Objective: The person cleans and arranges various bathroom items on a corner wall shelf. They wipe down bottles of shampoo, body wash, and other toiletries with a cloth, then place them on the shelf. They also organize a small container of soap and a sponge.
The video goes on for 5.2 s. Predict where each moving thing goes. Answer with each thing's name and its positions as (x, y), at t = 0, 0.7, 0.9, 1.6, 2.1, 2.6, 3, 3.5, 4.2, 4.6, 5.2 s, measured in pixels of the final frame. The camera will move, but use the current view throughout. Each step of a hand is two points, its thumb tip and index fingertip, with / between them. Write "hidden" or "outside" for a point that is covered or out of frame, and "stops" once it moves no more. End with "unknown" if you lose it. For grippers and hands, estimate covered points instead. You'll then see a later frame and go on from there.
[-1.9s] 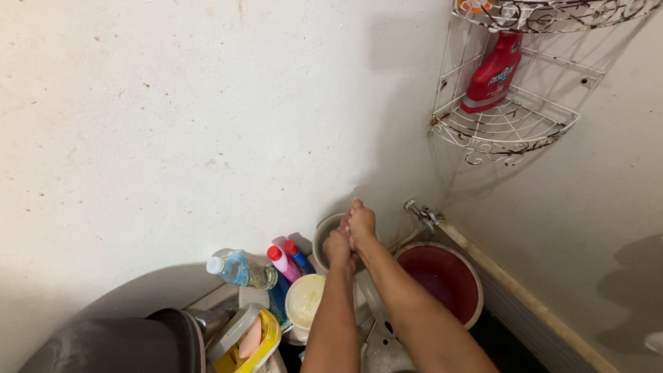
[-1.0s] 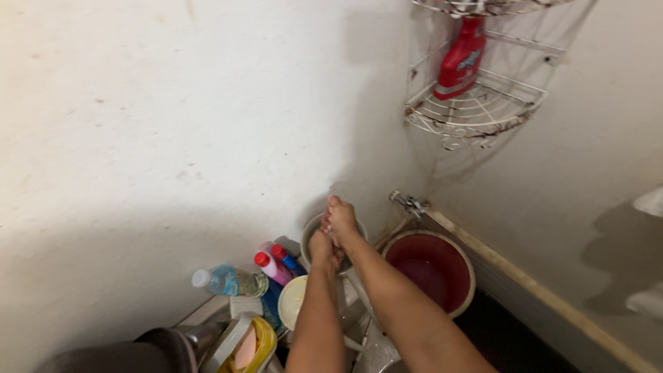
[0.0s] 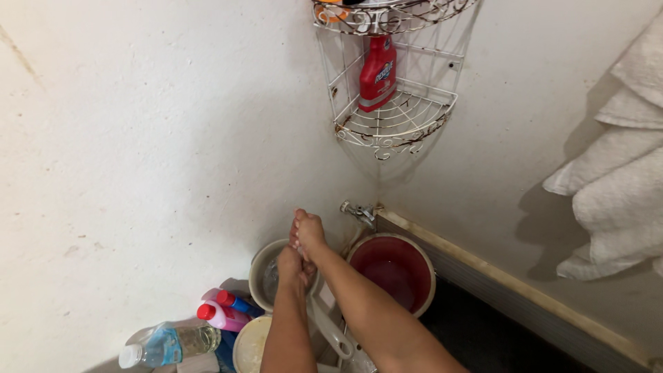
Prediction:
beige cleaning cloth: hidden (299, 256) (298, 257) (299, 255) (300, 255) (293, 227) (290, 223) (302, 201) (300, 211) (309, 207) (309, 225)
left hand: (296, 242)/(302, 241) (297, 246)/(303, 245) (296, 247)/(303, 245) (298, 244)/(304, 243) (297, 246)/(304, 245) (281, 232)/(280, 226) (275, 210)/(271, 198) (280, 212)/(275, 206) (285, 190)/(291, 182) (291, 215)/(280, 203) (261, 227)/(265, 224)
right hand: (296, 209)/(299, 225) (288, 214)/(293, 232) (285, 215)/(292, 231) (282, 215)/(291, 230) (282, 215)/(290, 230) (297, 230)/(286, 208) (298, 222)/(295, 218) (305, 185)/(300, 156) (310, 204)/(308, 204) (331, 167)/(335, 154) (340, 188)/(352, 192)

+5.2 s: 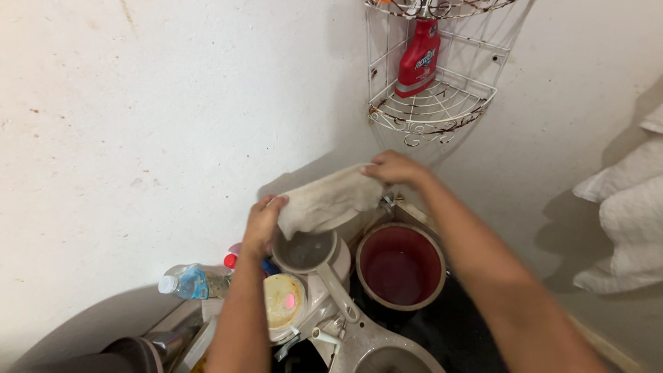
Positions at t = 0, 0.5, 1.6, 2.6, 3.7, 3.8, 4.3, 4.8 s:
beige cleaning cloth: (328, 202) (329, 215) (289, 234) (287, 225) (302, 189) (311, 191) (315, 200) (294, 196)
blue shampoo bottle with red cap: (269, 267) hidden (253, 276) (270, 251) (343, 193) (345, 191) (342, 194) (324, 194)
left hand: (285, 196)/(288, 195) (304, 187)/(326, 195) (249, 248)/(247, 251) (276, 231)/(263, 231) (298, 197)/(288, 195) (295, 195)/(286, 194) (285, 198)/(274, 192) (280, 206)/(291, 199)
right hand: (363, 171)/(374, 177) (332, 185)/(316, 194) (300, 208)/(278, 217) (294, 208)/(290, 224) (304, 187)/(303, 194) (310, 191)/(304, 196) (309, 180)/(293, 199) (300, 204)/(293, 177)

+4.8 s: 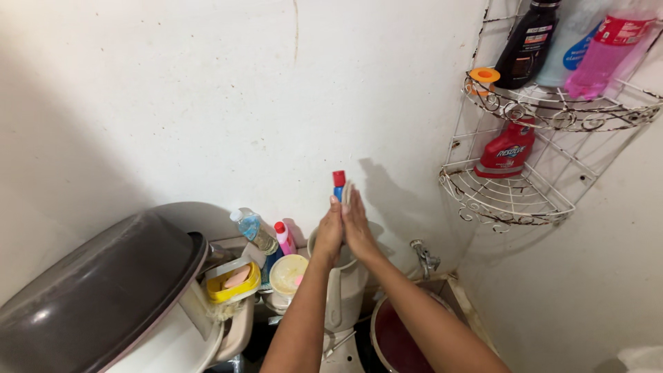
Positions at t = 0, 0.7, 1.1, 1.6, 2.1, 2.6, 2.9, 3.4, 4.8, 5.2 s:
beige cleaning cloth: (347, 198) (322, 191) (317, 200) (324, 211) (366, 192) (413, 189) (441, 187) (506, 173) (531, 193) (523, 192)
blue shampoo bottle with red cap: (339, 194) (337, 235) (313, 200) (309, 199) (351, 212) (373, 180) (420, 180) (469, 164) (527, 165) (527, 167)
left hand: (332, 198)/(346, 200) (330, 217)/(342, 227) (300, 198)/(320, 214) (315, 183)/(334, 198) (335, 176)/(350, 193) (383, 176)/(370, 178) (430, 181)/(414, 173) (473, 168)/(458, 151) (516, 174)/(509, 162) (511, 180)/(504, 172)
right hand: (346, 204)/(355, 185) (324, 179)/(320, 177) (310, 205)/(312, 192) (324, 225)/(329, 197) (372, 184)/(361, 193) (405, 187)/(378, 191) (450, 186)/(424, 198) (506, 172)/(500, 178) (532, 190)/(539, 172) (526, 191)/(536, 171)

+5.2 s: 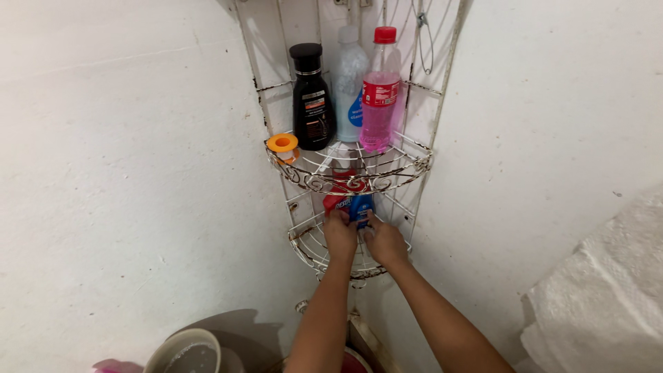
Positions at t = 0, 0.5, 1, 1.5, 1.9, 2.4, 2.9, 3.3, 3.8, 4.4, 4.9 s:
beige cleaning cloth: (364, 235) (364, 234) (346, 236) (259, 274) (175, 341) (179, 344) (182, 347) (124, 335) (157, 343) outside (170, 333)
pink bottle with red cap: (114, 368) (114, 368) (114, 368) (114, 368) (114, 368) outside outside (94, 353) (116, 350) (169, 347) (126, 339)
left hand: (354, 223)/(345, 218) (352, 228)/(344, 221) (334, 221)/(327, 223) (228, 255)/(228, 261) (124, 343)/(122, 347) (135, 366)/outside (116, 367)/(105, 372) (98, 343)/(89, 347) (112, 333)/(106, 336) (133, 329)/(128, 324) (141, 327)/(102, 343)
right hand: (365, 235)/(368, 211) (364, 231)/(368, 222) (355, 217)/(359, 224) (260, 255)/(257, 262) (171, 328)/(169, 332) (178, 329)/(184, 327) (184, 327)/(187, 326) (130, 339)/(126, 336) (162, 343)/(165, 325) (201, 316)/(185, 330) (170, 335)/(175, 335)

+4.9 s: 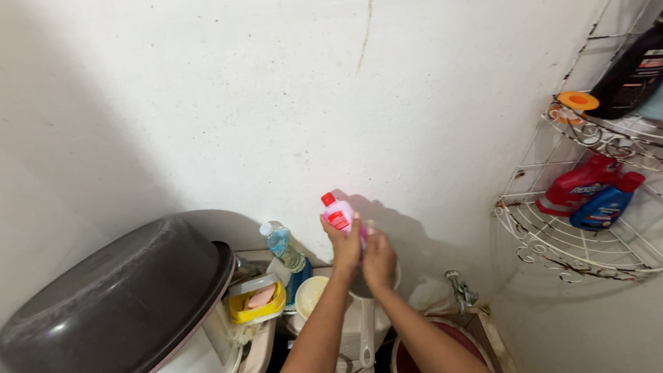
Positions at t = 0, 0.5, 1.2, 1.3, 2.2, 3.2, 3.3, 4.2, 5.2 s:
beige cleaning cloth: (369, 231) (349, 209) (371, 207) (378, 208) (370, 229) (320, 203) (308, 204) (284, 241) (376, 253)
pink bottle with red cap: (341, 220) (359, 264) (367, 243) (371, 245) (366, 218) (354, 252) (337, 253) (271, 236) (352, 236)
left hand: (356, 216)/(321, 215) (343, 225)/(355, 224) (354, 237)/(373, 243) (355, 236)/(375, 243) (361, 225)/(383, 225) (325, 238)/(367, 242) (305, 241)/(352, 241) (253, 253)/(273, 236) (355, 257)/(337, 248)
right hand: (372, 233)/(369, 234) (351, 219)/(361, 189) (362, 202)/(353, 192) (371, 210)/(358, 191) (363, 232)/(384, 204) (314, 214)/(316, 203) (301, 221)/(297, 205) (288, 240)/(288, 230) (369, 265)/(365, 243)

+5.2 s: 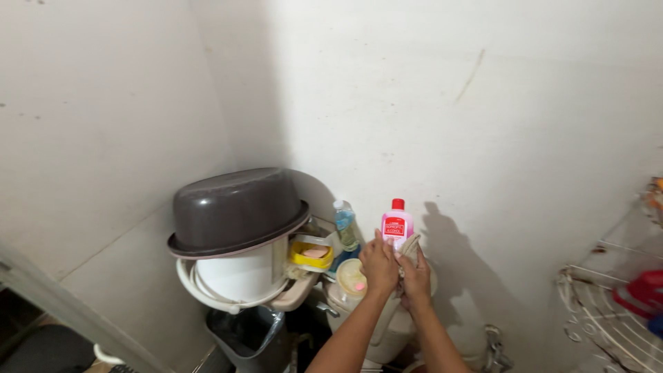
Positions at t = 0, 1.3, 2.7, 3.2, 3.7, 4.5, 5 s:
beige cleaning cloth: (409, 249) (432, 237) (190, 260) (207, 243) (209, 259) (178, 279) (183, 275)
pink bottle with red cap: (397, 228) (423, 248) (196, 281) (220, 274) (192, 239) (134, 270) (135, 266)
left hand: (390, 240)/(380, 230) (422, 234)/(438, 258) (158, 284)/(207, 280) (191, 269)/(227, 275) (177, 264)/(196, 262) (137, 279)/(146, 270) (133, 276)/(148, 276)
right hand: (398, 254)/(404, 239) (426, 225)/(446, 210) (170, 251)/(153, 243) (192, 227)/(193, 237) (184, 267)/(186, 251) (178, 276)/(188, 256) (173, 273)/(167, 269)

